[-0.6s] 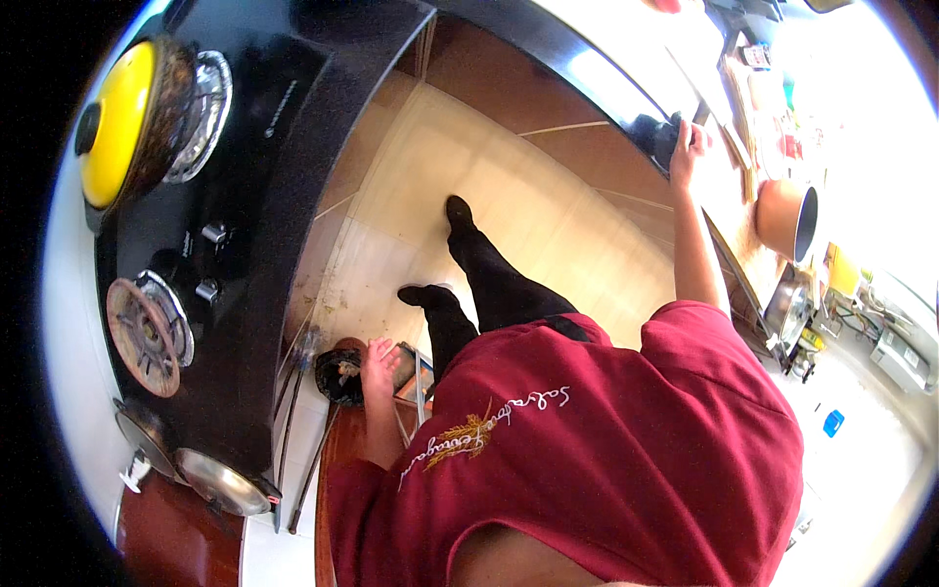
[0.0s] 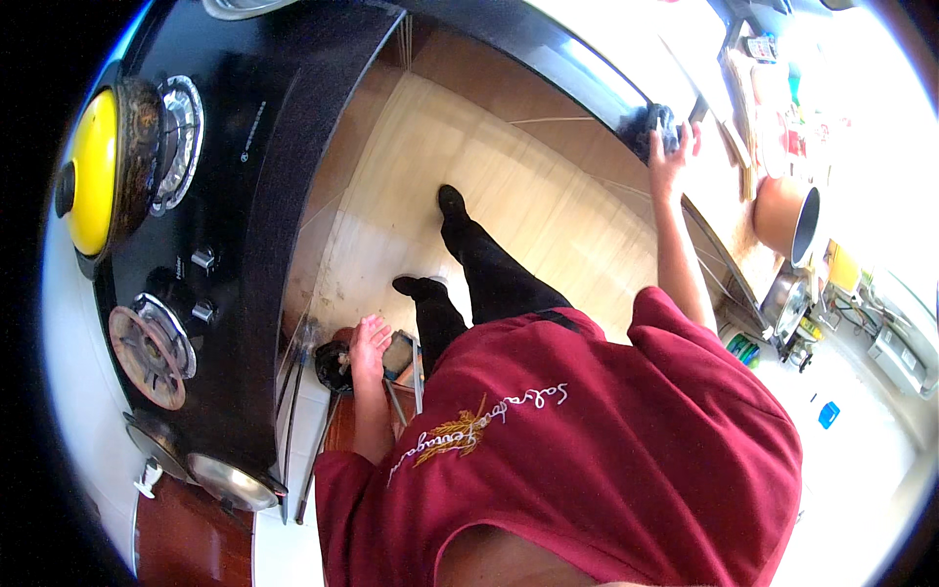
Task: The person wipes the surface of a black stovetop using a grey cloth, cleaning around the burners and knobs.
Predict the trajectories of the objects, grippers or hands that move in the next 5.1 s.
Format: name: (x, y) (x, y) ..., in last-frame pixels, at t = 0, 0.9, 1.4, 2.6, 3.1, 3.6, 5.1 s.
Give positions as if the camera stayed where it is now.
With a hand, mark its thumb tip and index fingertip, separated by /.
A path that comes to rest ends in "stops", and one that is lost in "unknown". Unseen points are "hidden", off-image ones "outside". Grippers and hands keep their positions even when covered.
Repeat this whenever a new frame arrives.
grey cleaning cloth: (659, 128) outside (280, 144) (264, 410) (252, 402) (274, 430) (282, 453)
left hand: (363, 320)/(373, 317) (384, 315)/(392, 313) (392, 327)/(402, 325) (399, 403)/(404, 395) (437, 409)/(446, 401) (419, 408)/(424, 399) (419, 413)/(424, 403)
right hand: (652, 133)/(676, 121) outside (291, 178)/(279, 148) (279, 406)/(260, 403) (270, 400)/(247, 395) (283, 416)/(266, 430) (282, 447)/(273, 454)

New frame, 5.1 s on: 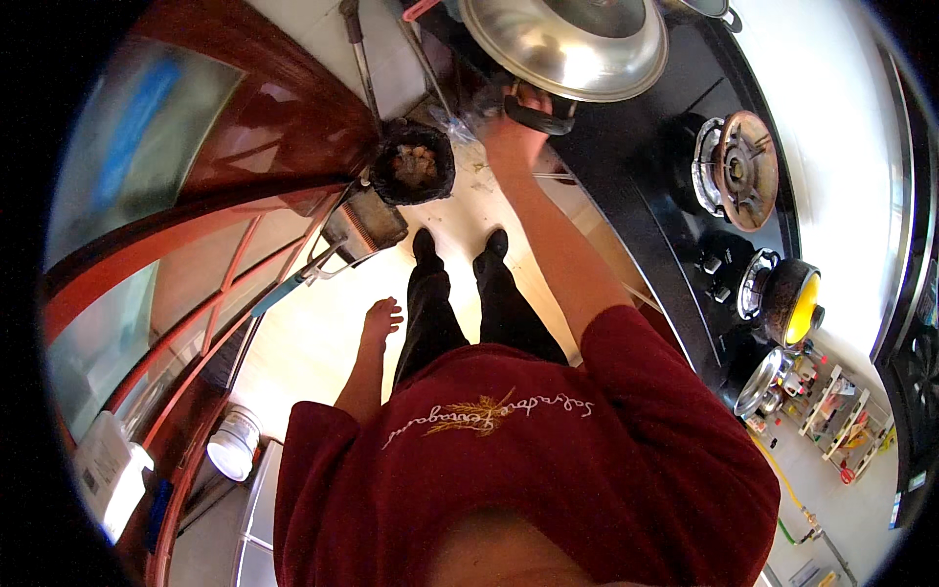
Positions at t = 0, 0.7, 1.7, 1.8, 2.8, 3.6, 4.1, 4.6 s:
grey cleaning cloth: (487, 103) (409, 158) (435, 227) (436, 225) (508, 298) (496, 506) (444, 496) (395, 527)
left hand: (391, 298)/(395, 301) (377, 238)/(396, 239) (404, 190)/(432, 192) (403, 191)/(428, 191) (469, 261)/(514, 265) (526, 512)/(518, 514) (468, 493)/(470, 483) (416, 535)/(410, 531)
right hand: (499, 116)/(502, 91) (418, 153)/(424, 146) (469, 205)/(447, 202) (466, 204)/(447, 199) (569, 332)/(534, 289) (500, 505)/(502, 486) (460, 512)/(463, 501) (414, 541)/(423, 531)

